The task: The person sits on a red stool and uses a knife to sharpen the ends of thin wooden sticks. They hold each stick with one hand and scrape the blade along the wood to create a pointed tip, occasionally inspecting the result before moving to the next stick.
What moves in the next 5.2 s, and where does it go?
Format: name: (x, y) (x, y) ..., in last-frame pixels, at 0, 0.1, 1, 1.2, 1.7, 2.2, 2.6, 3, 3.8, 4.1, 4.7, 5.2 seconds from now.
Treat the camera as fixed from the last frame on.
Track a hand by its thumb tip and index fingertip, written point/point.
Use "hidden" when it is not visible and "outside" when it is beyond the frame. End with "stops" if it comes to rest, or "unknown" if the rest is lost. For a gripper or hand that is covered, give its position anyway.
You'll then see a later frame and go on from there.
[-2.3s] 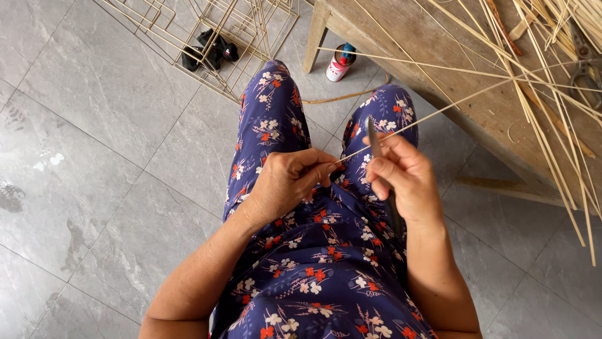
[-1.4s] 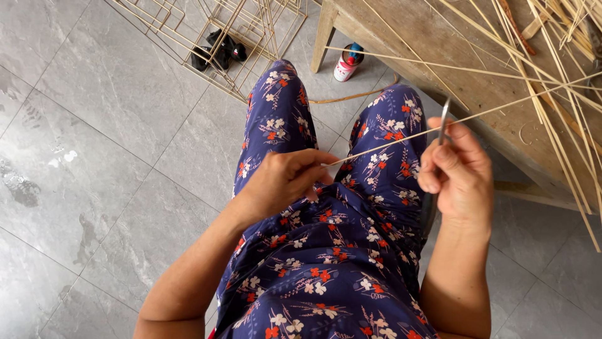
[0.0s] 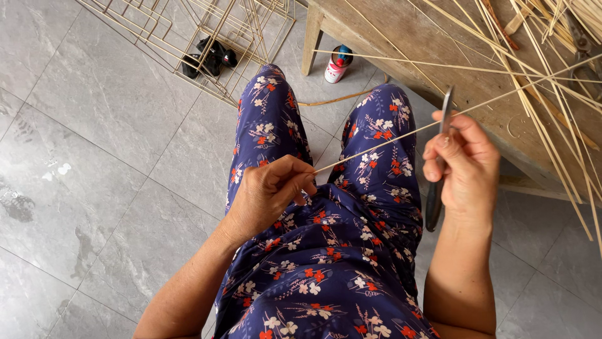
knife with black handle: (439, 160) (455, 156) (373, 177) (410, 160) (476, 159) (518, 171) (449, 151) (438, 149) (337, 137) (336, 161) (334, 163) (330, 173)
thin wooden stick: (451, 116) (453, 119) (408, 108) (413, 115) (418, 127) (344, 116) (348, 150) (308, 137) hidden hidden hidden hidden
left hand: (308, 175)/(311, 175) (305, 176)/(308, 176) (295, 178)/(304, 181) (268, 186)/(274, 187) (209, 175)/(217, 176) (147, 150)/(151, 152) (186, 123)/(197, 115) (186, 131)/(118, 112) (59, 120)/(58, 92) outside outside (263, 35)/(263, 26)
right hand: (440, 135)/(440, 119) (459, 129)/(459, 113) (361, 160)/(353, 143) (407, 135)/(400, 120) (491, 128)/(491, 111) (548, 129)/(546, 119) (469, 118)/(471, 103) (442, 120)/(447, 102) (319, 111)/(310, 85) (318, 141)/(310, 129) (313, 142)/(305, 122) (307, 146)/(294, 152)

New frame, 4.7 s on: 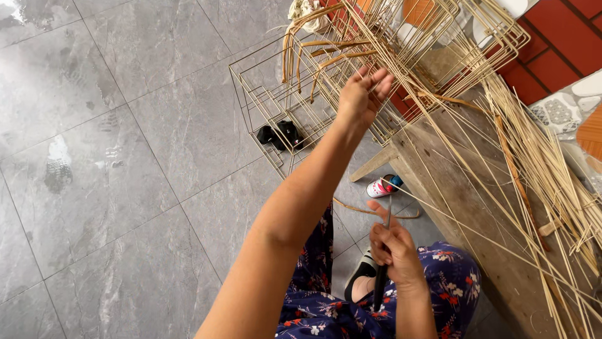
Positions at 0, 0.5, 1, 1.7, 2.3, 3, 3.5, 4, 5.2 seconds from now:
knife with black handle: (384, 254) (373, 260) (387, 258) (413, 232) (433, 230) (443, 290) (409, 280) (437, 282) (444, 284)
thin wooden stick: hidden hidden hidden hidden (494, 225) (499, 225) (508, 245) (491, 256) (456, 252)
left hand: (366, 78)/(365, 68) (353, 119)/(355, 112) (341, 143)/(342, 141) (344, 137)/(339, 130) (389, 181)/(402, 164) (378, 240)/(382, 236) (365, 263)/(371, 255) (337, 251)/(341, 241) (381, 261)/(389, 261)
right hand: (376, 229)/(369, 207) (364, 228)/(345, 225) (385, 228)/(364, 224) (431, 204)/(424, 199) (450, 205)/(440, 202) (456, 269)/(435, 237) (399, 268)/(401, 244) (433, 266)/(435, 250) (437, 270)/(441, 254)

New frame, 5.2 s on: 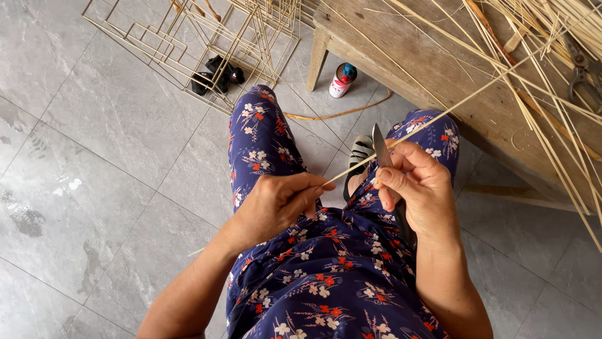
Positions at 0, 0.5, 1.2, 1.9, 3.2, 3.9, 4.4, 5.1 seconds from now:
knife with black handle: (392, 184) (361, 198) (365, 194) (393, 181) (367, 194) (375, 190) stops
thin wooden stick: (390, 146) (384, 149) (400, 144) (398, 145) (417, 117) (411, 136) stops
left hand: (318, 191)/(331, 187) (327, 188)/(333, 172) (331, 188)/(341, 164) (327, 192)/(339, 167) (347, 180)/(352, 165) (353, 178)/(357, 150) stops
right hand: (380, 173)/(380, 155) (347, 190)/(344, 167) (349, 185)/(349, 161) (379, 166)/(378, 148) (357, 185)/(357, 157) (363, 172)/(365, 153) (366, 173)/(368, 154) (368, 171)/(372, 154)

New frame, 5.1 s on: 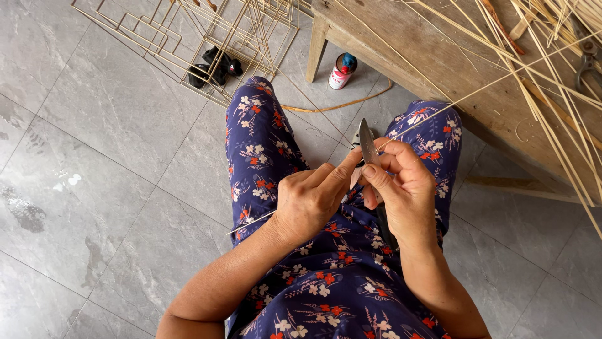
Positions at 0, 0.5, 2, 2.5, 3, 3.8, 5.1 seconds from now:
knife with black handle: (377, 184) (378, 182) (377, 185) (382, 176) (403, 168) (384, 177) (376, 184)
thin wooden stick: (414, 126) (405, 129) (406, 134) (398, 134) (407, 138) (396, 131) (390, 125)
left hand: (350, 175)/(357, 144) (349, 178)/(358, 148) (358, 167)/(363, 142) (360, 167)/(368, 141) (357, 173)/(361, 149) (352, 165)/(362, 140) (355, 157)/(362, 129)
right hand: (366, 164)/(370, 146) (368, 162)/(371, 146) (366, 166)/(372, 146) (372, 158)/(376, 144) (395, 150)/(400, 137) (375, 159)/(380, 139) (366, 167)/(379, 130)

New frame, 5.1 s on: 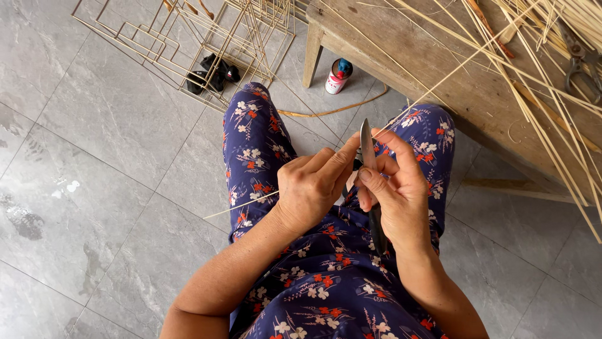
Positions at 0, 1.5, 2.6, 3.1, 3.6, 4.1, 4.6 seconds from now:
knife with black handle: (373, 186) (378, 178) (392, 172) (376, 183) (376, 182) (378, 184) (384, 178)
left hand: (352, 159)/(357, 132) (346, 159)/(354, 134) (353, 168)/(359, 141) (353, 154)/(363, 154) (352, 156)/(360, 170) (355, 158)/(359, 175) (359, 162)/(363, 180)
right hand: (362, 169)/(375, 133) (368, 162)/(387, 132) (389, 152)/(394, 125) (370, 168)/(377, 129) (370, 169)/(372, 137) (370, 171)/(374, 143) (375, 165)/(377, 145)

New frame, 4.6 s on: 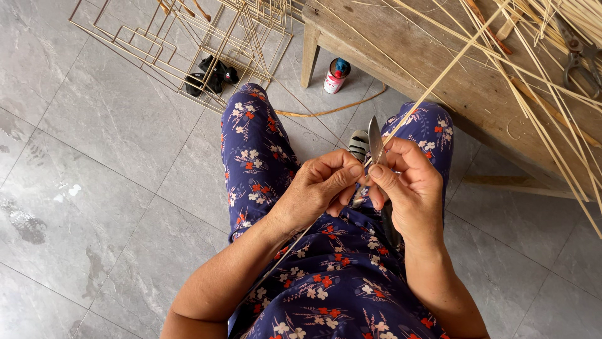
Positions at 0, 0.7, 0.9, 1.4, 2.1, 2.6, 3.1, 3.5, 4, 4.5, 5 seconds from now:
knife with black handle: (383, 181) (385, 185) (388, 182) (382, 183) (393, 177) (380, 186) (385, 181) (458, 169) (547, 194) (396, 195) (383, 193)
thin wooden stick: (393, 133) (394, 135) (397, 137) (394, 135) (398, 142) (394, 132) (395, 132) (400, 135) (312, 111) (407, 139) (413, 138)
left hand: (357, 165)/(362, 183) (351, 169)/(356, 188) (354, 173)/(360, 192) (359, 163)/(364, 177) (361, 173)/(365, 187) (350, 168)/(356, 181) (351, 168)/(357, 180) (325, 173)/(330, 186) (271, 157)/(280, 170) (339, 181)/(344, 193) (358, 163)/(363, 179)
right hand: (374, 167)/(376, 148) (376, 172)/(379, 142) (381, 167)/(384, 142) (376, 171)/(380, 142) (388, 161)/(394, 142) (375, 172)/(381, 138) (378, 168)/(386, 144) (468, 143)/(481, 128) (583, 154)/(594, 142) (388, 184)/(386, 146) (372, 188)/(371, 158)

